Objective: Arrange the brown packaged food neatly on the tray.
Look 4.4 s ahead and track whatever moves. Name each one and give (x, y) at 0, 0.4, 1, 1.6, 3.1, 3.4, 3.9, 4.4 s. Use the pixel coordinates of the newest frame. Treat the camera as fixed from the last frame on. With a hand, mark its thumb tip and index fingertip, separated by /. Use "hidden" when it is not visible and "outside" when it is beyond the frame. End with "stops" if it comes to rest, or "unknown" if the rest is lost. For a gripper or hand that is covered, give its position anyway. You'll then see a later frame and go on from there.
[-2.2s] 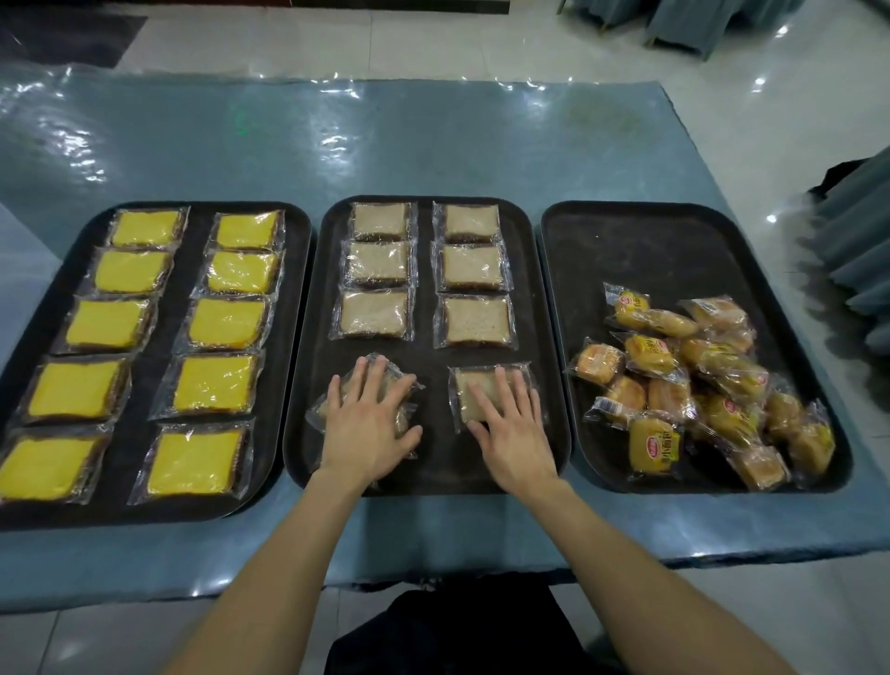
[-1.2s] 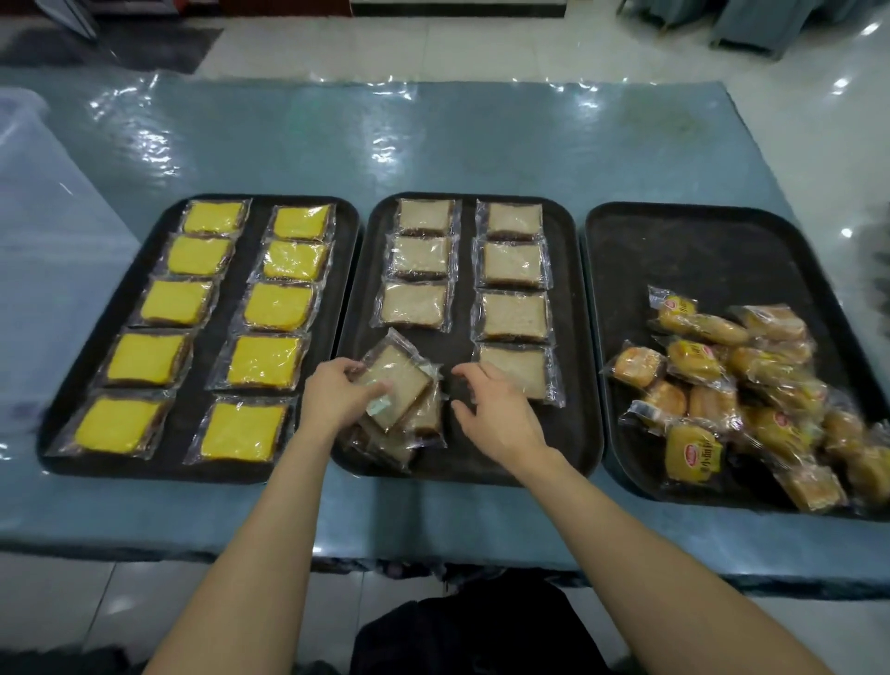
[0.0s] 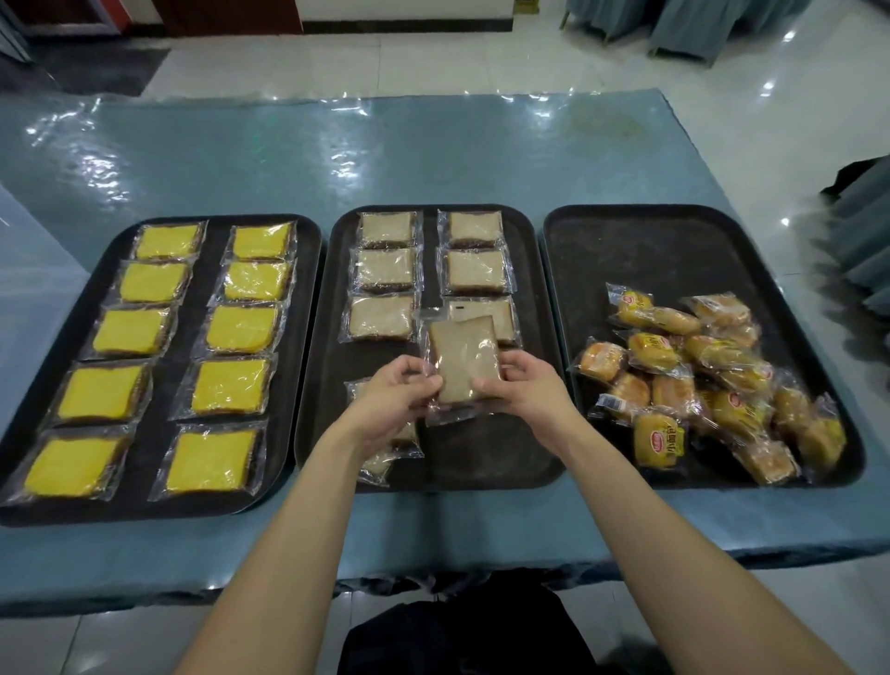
brown wrapped bread slice: (463, 359) (482, 421) (490, 436) stops
brown wrapped bread slice: (389, 422) (389, 422) (389, 422) (379, 422) (339, 382) (355, 394) (364, 355) (370, 370)
left hand: (442, 382)/(434, 379) (453, 434)/(437, 431) (463, 448)/(440, 457) (395, 438)/(342, 426) (318, 386)/(327, 366) (330, 379)/(344, 359) (338, 389)/(344, 368) (328, 378)/(326, 369)
right hand: (472, 381)/(482, 361) (509, 405)/(530, 394) (524, 428)/(532, 413) (427, 422)/(435, 415) (389, 380)/(402, 354) (392, 366)/(399, 350) (389, 370)/(396, 365) (407, 394)/(411, 366)

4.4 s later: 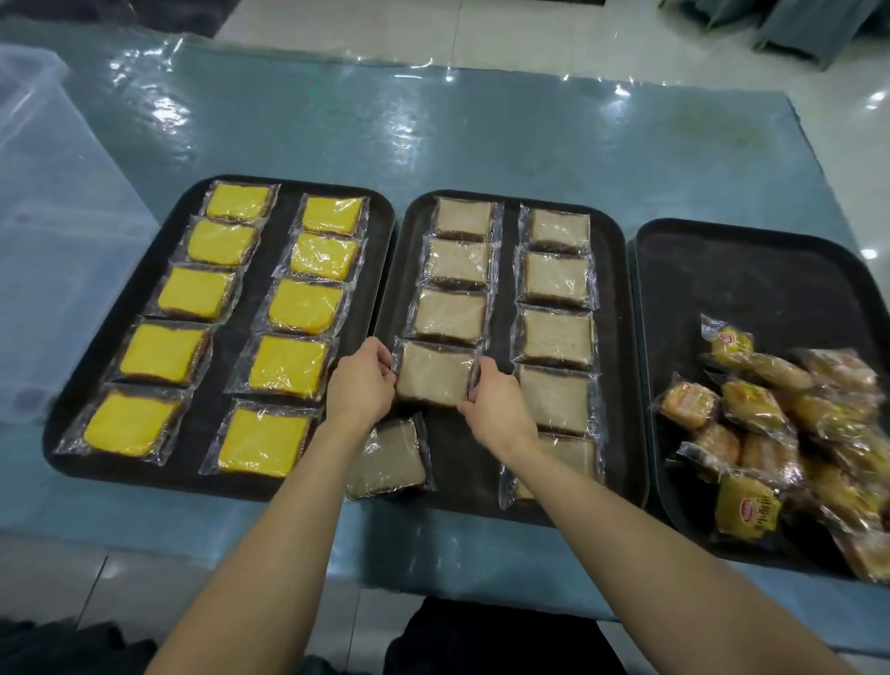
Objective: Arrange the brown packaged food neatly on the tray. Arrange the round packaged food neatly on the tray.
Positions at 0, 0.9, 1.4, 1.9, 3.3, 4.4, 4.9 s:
brown wrapped bread slice: (387, 458) (387, 458) (387, 461) (428, 439) stops
left hand: (387, 373)/(387, 364) (374, 425)/(365, 408) (363, 453)/(366, 442) (400, 437)/(382, 398) (491, 395)/(475, 341) (519, 392)/(508, 363) (641, 385)/(631, 359)
right hand: (467, 403)/(475, 374) (452, 440)/(449, 436) (422, 458)/(429, 429) (463, 444)/(482, 404) (552, 445)/(552, 417) (613, 399)/(612, 400) (781, 398)/(773, 406)

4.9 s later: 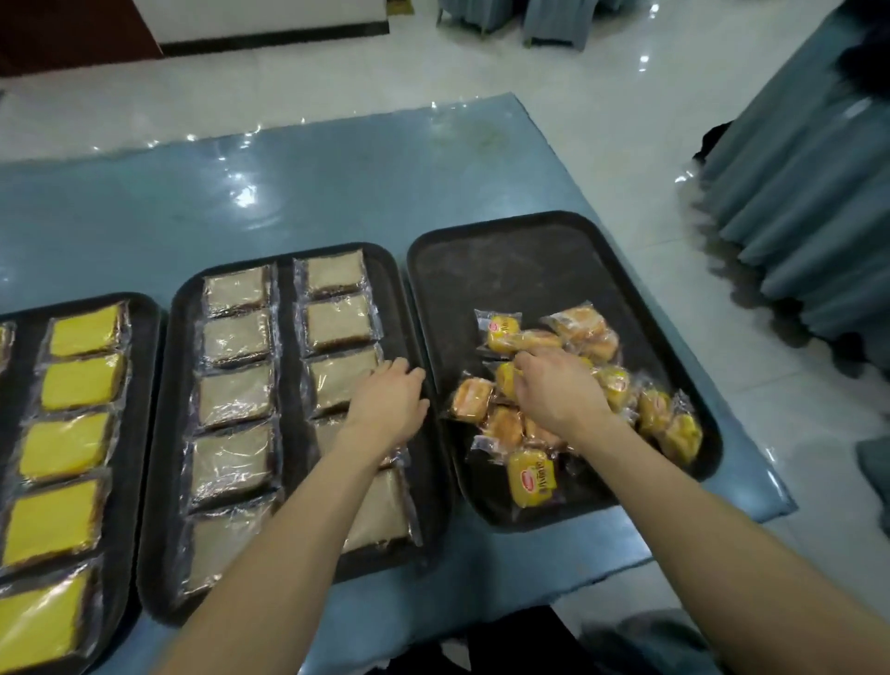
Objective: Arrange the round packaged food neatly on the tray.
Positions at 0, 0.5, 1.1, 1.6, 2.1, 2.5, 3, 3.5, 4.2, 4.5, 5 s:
round yellow wrapped bun: (501, 331) (501, 331) (494, 330) (477, 282) (480, 288) (468, 287) (466, 285) (448, 259) stops
round yellow wrapped bun: (540, 341) (540, 341) (540, 341) (540, 341) (540, 341) (540, 341) (540, 341) (540, 341) (540, 341) (531, 340) (533, 288)
left hand: (426, 398)/(417, 376) (490, 348)/(484, 364) (486, 340)/(478, 333) (468, 297)/(452, 282) (462, 287)/(459, 281) (445, 281)/(435, 278) (446, 309)/(440, 265) (432, 287)/(416, 246) (450, 310)/(457, 281) (449, 359)/(459, 319) (462, 340)/(465, 326)
right hand: (524, 371)/(525, 379) (524, 320)/(517, 310) (510, 328)/(504, 305) (490, 300)/(492, 297) (485, 270)/(484, 276) (476, 297)/(488, 260) (484, 309)/(476, 266) (475, 275)/(463, 239) (502, 296)/(500, 289) (524, 356)/(515, 324) (546, 290)/(554, 269)

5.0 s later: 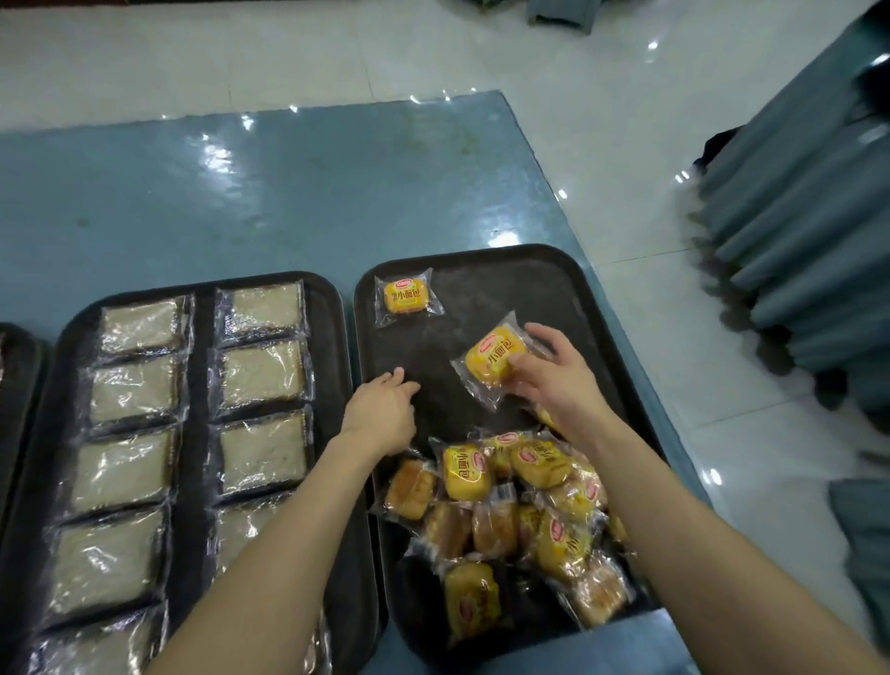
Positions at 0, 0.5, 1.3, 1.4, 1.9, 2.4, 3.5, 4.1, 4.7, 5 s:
round yellow wrapped bun: (495, 355) (491, 355) (487, 332) (485, 321) (472, 289) stops
round yellow wrapped bun: (548, 336) (548, 336) (548, 336) (548, 336) (548, 336) (548, 336) (558, 300) (558, 312) (549, 318) (551, 314)
left hand: (411, 401)/(419, 380) (471, 343)/(472, 338) (472, 305)/(470, 302) (472, 310)/(463, 305) (465, 294)/(437, 259) (462, 293)/(451, 268) (519, 308)/(513, 313) (519, 321)/(517, 310) (517, 349)/(511, 330) (522, 342)/(516, 328)
right hand: (510, 359)/(523, 330) (508, 324)/(502, 335) (493, 306)/(491, 308) (492, 295)/(490, 299) (484, 304)/(491, 293) (501, 296)/(499, 294) (552, 341)/(535, 315) (546, 305)/(544, 316) (539, 311)/(536, 314) (541, 305)/(535, 308)

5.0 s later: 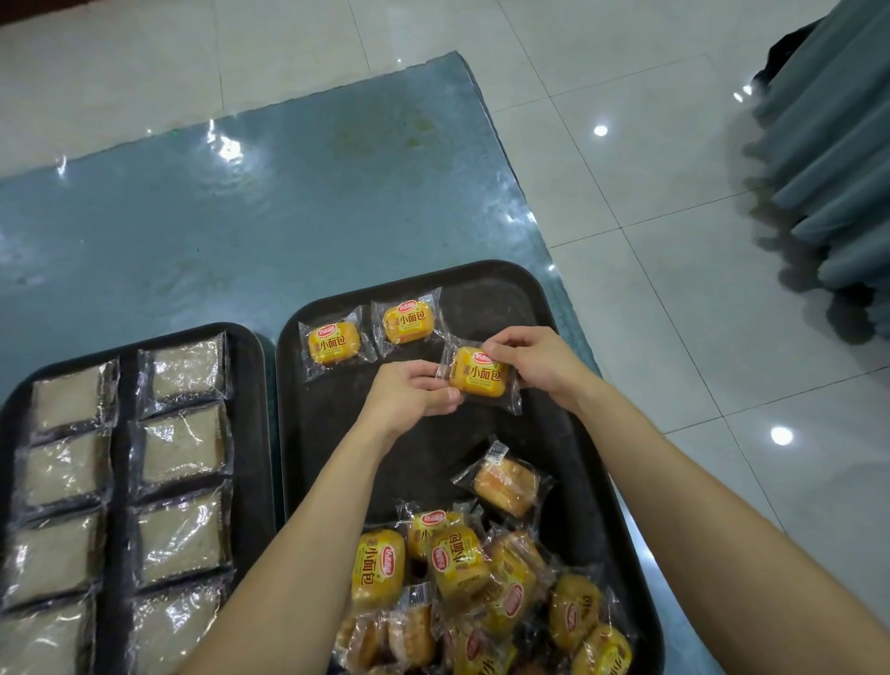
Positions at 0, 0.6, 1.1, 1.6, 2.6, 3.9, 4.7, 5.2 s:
round yellow wrapped bun: (478, 372) (479, 345) (482, 303) stops
round yellow wrapped bun: (506, 484) (506, 484) (506, 484) (506, 484) (388, 430) (329, 404) (342, 401) (343, 396)
left hand: (458, 396)/(454, 376) (442, 351)/(446, 349) (448, 353)/(426, 301) (452, 356)/(416, 304) (358, 421)/(389, 422) (327, 415)/(323, 394) (337, 418)/(308, 415) (333, 434)/(336, 395)
right hand: (486, 344)/(480, 346) (487, 344)/(506, 328) (499, 293)/(523, 273) (461, 332)/(472, 288) (399, 440)/(401, 394) (367, 409)/(378, 392) (374, 411)/(383, 392) (375, 408)/(384, 394)

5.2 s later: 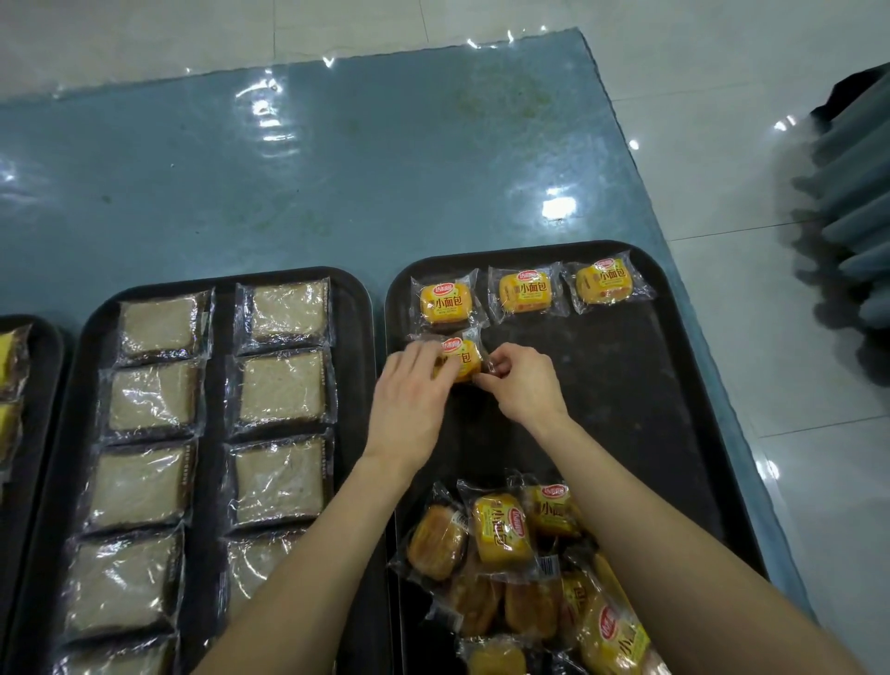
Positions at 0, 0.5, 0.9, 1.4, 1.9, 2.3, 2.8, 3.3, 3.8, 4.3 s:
round yellow wrapped bun: (502, 529) (502, 529) (502, 529) (514, 469) (573, 469) (552, 421) (546, 372) (540, 348) (545, 347) (549, 349)
left hand: (438, 396)/(450, 355) (428, 415)/(450, 352) (498, 459)/(445, 487) (489, 466)/(455, 419) (524, 445)/(521, 430) (500, 388)/(495, 395) (511, 388)/(486, 351) (521, 392)/(547, 329) (529, 401)/(549, 332) (530, 401)/(543, 340)
right hand: (479, 376)/(487, 363) (484, 389)/(498, 368) (549, 476)/(551, 445) (529, 490)/(536, 450) (594, 480)/(591, 478) (584, 425)/(580, 427) (576, 381)/(570, 372) (565, 352)/(563, 344) (574, 349)/(574, 341) (636, 503)/(617, 439)

